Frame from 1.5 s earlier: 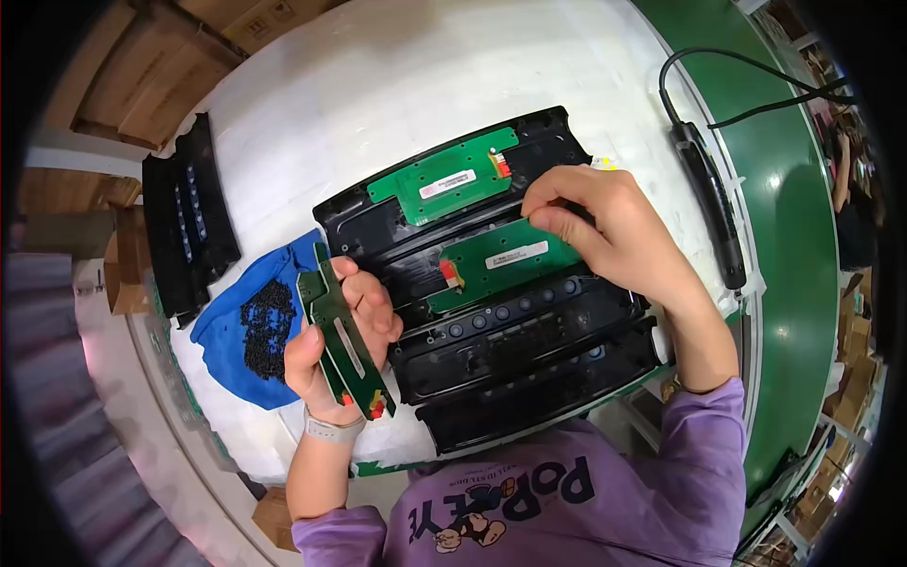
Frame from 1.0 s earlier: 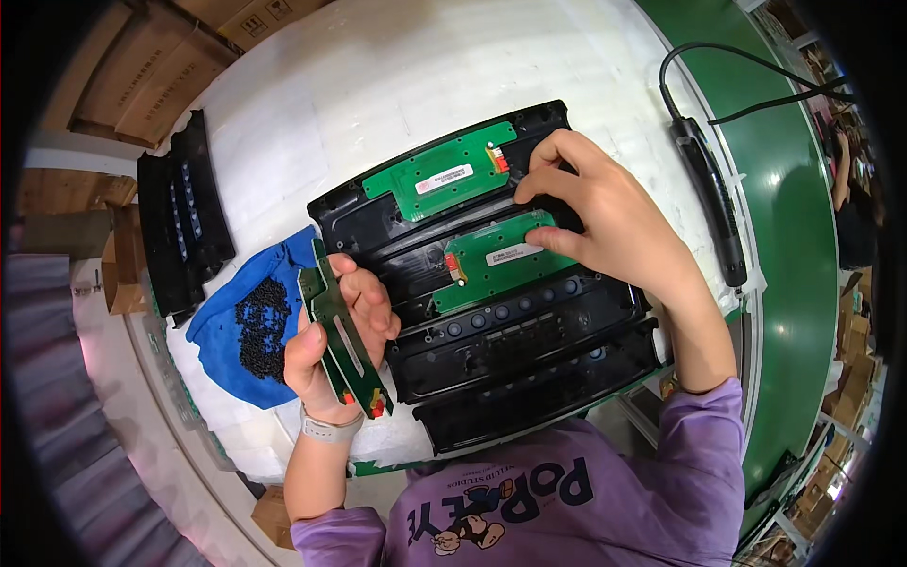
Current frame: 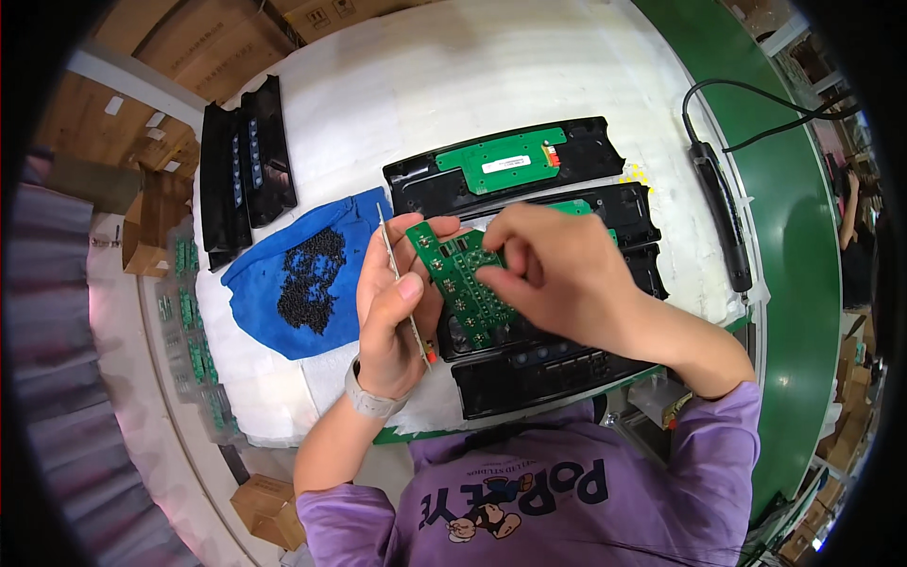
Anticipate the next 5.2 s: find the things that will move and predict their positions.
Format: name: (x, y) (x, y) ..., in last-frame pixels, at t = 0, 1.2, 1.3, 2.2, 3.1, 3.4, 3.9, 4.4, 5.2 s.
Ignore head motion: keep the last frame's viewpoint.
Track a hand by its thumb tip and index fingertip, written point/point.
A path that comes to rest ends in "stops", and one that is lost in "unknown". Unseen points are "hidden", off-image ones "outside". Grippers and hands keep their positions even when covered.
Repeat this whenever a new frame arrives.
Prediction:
green circuit board: (462, 281) (548, 294) stops
green circuit board: (402, 288) (399, 292) (400, 290) (502, 351) (564, 355) (559, 352) (573, 353) stops
blue cloth with black screws: (306, 278) (306, 278) (306, 278) (306, 278) (306, 278) (306, 278) (306, 278) (306, 278) (302, 297)
left hand: (412, 276)/(422, 214) (394, 268)/(421, 218) (395, 267)/(420, 218) (452, 359)/(426, 233) (487, 303)/(466, 246) (479, 303)/(464, 252) (309, 305)/(282, 296) (293, 274)/(291, 274) (242, 294)/(252, 288)
right hand: (495, 271)/(506, 249) (577, 331)/(580, 320) (573, 333)/(575, 315) (583, 370)/(591, 365) (597, 386)/(601, 368) (591, 379)/(594, 364) (603, 380)/(609, 372) (423, 285)/(408, 258) (301, 252)/(314, 244)

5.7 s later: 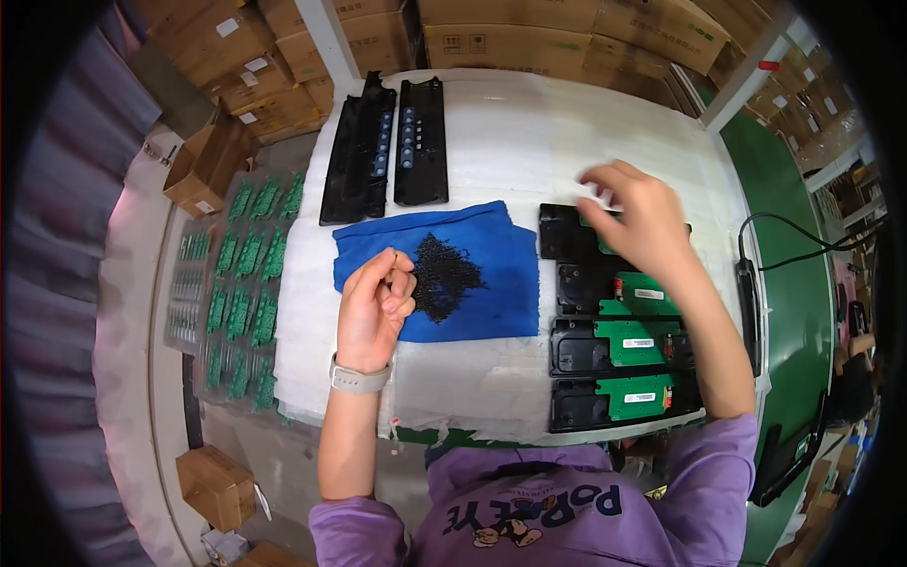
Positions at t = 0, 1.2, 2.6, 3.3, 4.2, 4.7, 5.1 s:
black electric screwdriver: (750, 315) (798, 203) (726, 183) (723, 182) (772, 214) (758, 209) (728, 186)
left hand: (387, 254)/(400, 272) (641, 260)/(643, 277) (563, 231)/(576, 226) (585, 243)/(596, 263) (623, 290)/(620, 283) (619, 292)/(616, 282) (567, 232)/(579, 232)
right hand: (592, 201)/(593, 185) (830, 194)/(791, 135) (693, 182)/(689, 165) (687, 192)/(684, 171) (783, 214)/(753, 182) (763, 185)/(737, 167) (698, 183)/(692, 167)

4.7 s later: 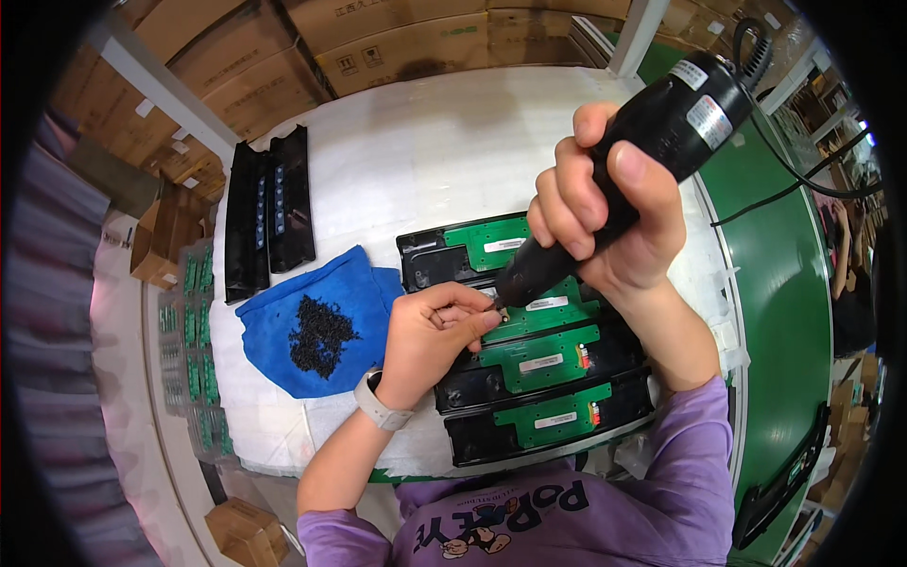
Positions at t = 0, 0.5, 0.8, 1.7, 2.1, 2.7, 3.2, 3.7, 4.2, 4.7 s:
black electric screwdriver: (624, 184) (588, 155) (566, 158) (640, 177) (621, 179) (610, 133) (563, 129) (634, 160) (641, 187) (633, 188)
left hand: (494, 316)/(490, 305) (420, 264)/(438, 258) (420, 261)/(438, 268) (473, 286)/(471, 293) (486, 304)/(477, 302) (427, 264)/(443, 257) (432, 268)/(449, 274) (460, 276)/(468, 275) (467, 285)/(472, 292) (471, 287)/(478, 294)
right hand: (624, 141)/(576, 127) (532, 170)/(531, 146) (498, 194)/(511, 173) (677, 127)/(628, 107) (651, 131)/(598, 119) (566, 125)/(558, 112) (511, 143)/(526, 149) (640, 125)/(583, 113) (687, 156)/(610, 137) (674, 158)/(602, 138)

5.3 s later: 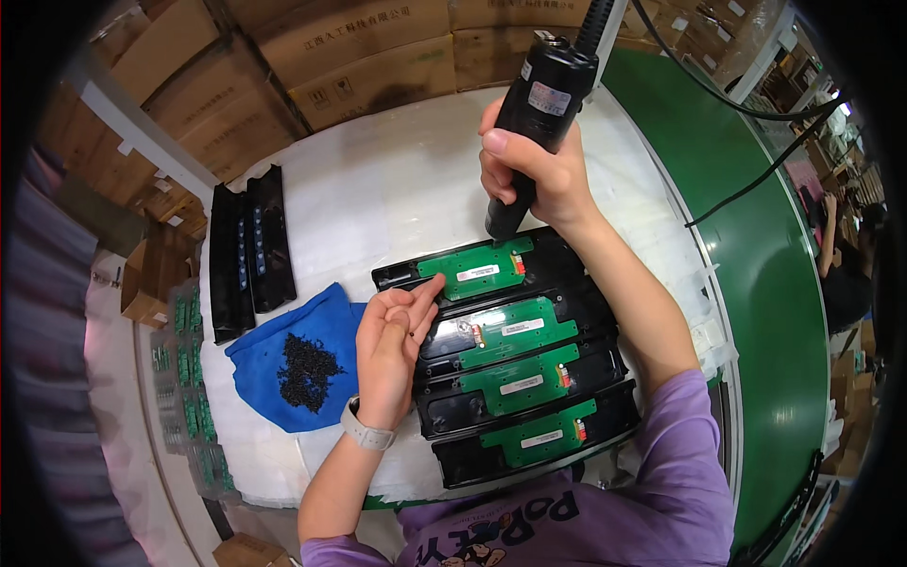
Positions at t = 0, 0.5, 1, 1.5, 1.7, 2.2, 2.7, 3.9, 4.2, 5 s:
black electric screwdriver: (533, 135) (502, 139) (561, 160) (577, 197) (566, 198) (483, 141) (440, 147) (559, 183) (545, 187) (492, 162)
left hand: (402, 303)/(413, 294) (408, 302)/(420, 308) (425, 305)/(436, 319) (451, 324)/(446, 325) (447, 324)/(445, 326) (383, 302)/(380, 285) (389, 294)/(406, 288) (437, 314)/(443, 311) (435, 316)/(438, 311) (383, 294)/(392, 286)
right hand: (489, 139)/(489, 134) (459, 151)/(476, 158) (534, 160)/(492, 145) (595, 152)/(525, 151) (584, 143)/(527, 145) (437, 153)/(437, 141) (399, 172)/(421, 172) (568, 140)/(508, 137) (551, 134)/(503, 134) (438, 181)/(443, 167)

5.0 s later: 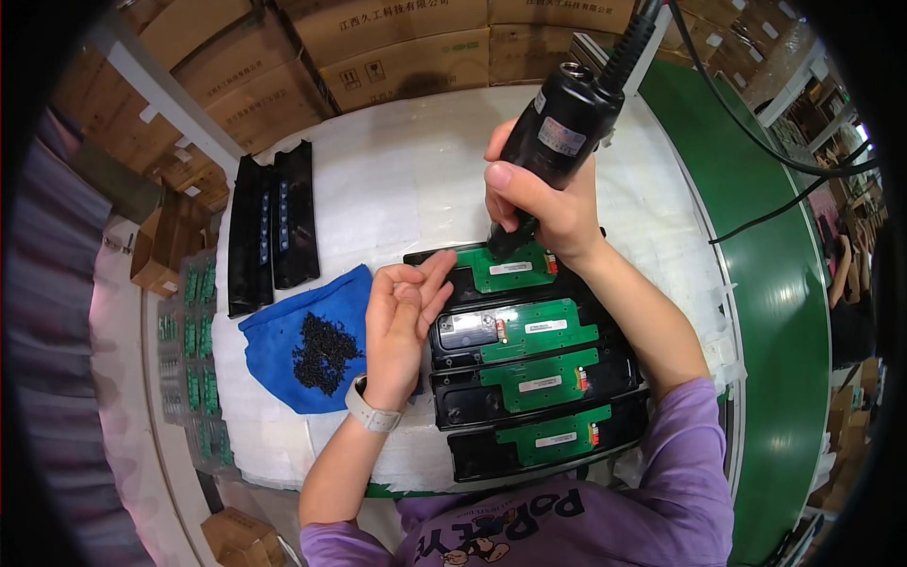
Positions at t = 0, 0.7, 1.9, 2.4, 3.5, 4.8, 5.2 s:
black electric screwdriver: (546, 159) (526, 170) (615, 193) (581, 170) (521, 204) (600, 210) (608, 179)
left hand: (414, 280)/(424, 273) (421, 281)/(443, 274) (475, 314)/(485, 304) (426, 333)/(398, 289) (364, 302)/(380, 297) (438, 303)/(450, 306) (396, 288)/(405, 283)
right hand: (491, 171)/(494, 158) (474, 209)/(482, 189) (636, 163)/(572, 148) (541, 166)/(521, 155) (464, 266)/(474, 230) (624, 149)/(570, 147) (565, 188)/(563, 173)

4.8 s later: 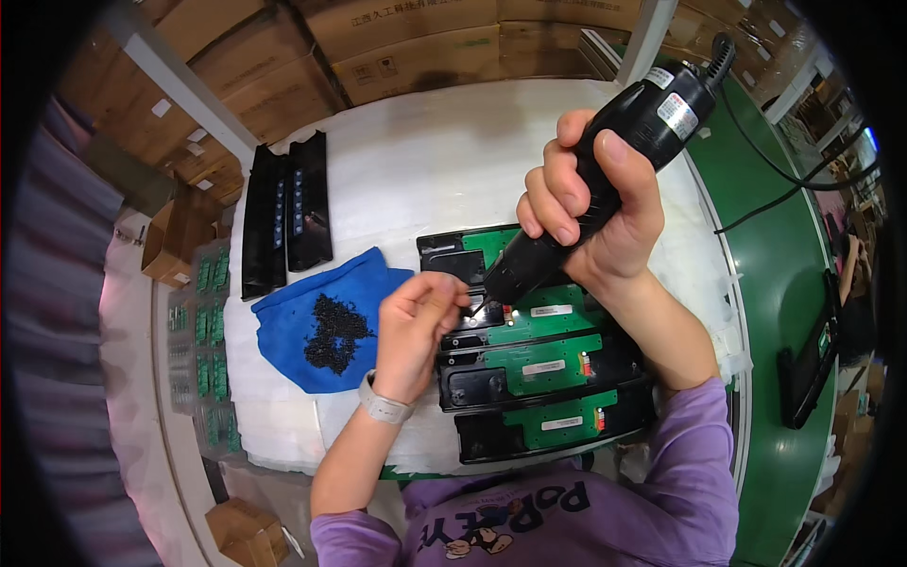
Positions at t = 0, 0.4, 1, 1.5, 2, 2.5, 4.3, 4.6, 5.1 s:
black electric screwdriver: (598, 184) (608, 160) (601, 162) (646, 195) (634, 203) (540, 150) (625, 227) (613, 198) (561, 221)
left hand: (447, 282)/(459, 286) (407, 268)/(416, 264) (421, 273)/(427, 269) (474, 305)/(483, 305) (487, 318)/(488, 310) (406, 274)/(425, 264) (477, 310)/(479, 318) (446, 290)/(459, 290) (439, 281)/(452, 281)
right hand: (618, 127)/(569, 127) (567, 167)/(566, 155) (552, 190)/(564, 188) (674, 154)/(627, 142) (645, 169)/(601, 156) (512, 131)/(502, 124) (670, 205)/(602, 181) (569, 220)/(547, 200) (496, 276)/(508, 246)

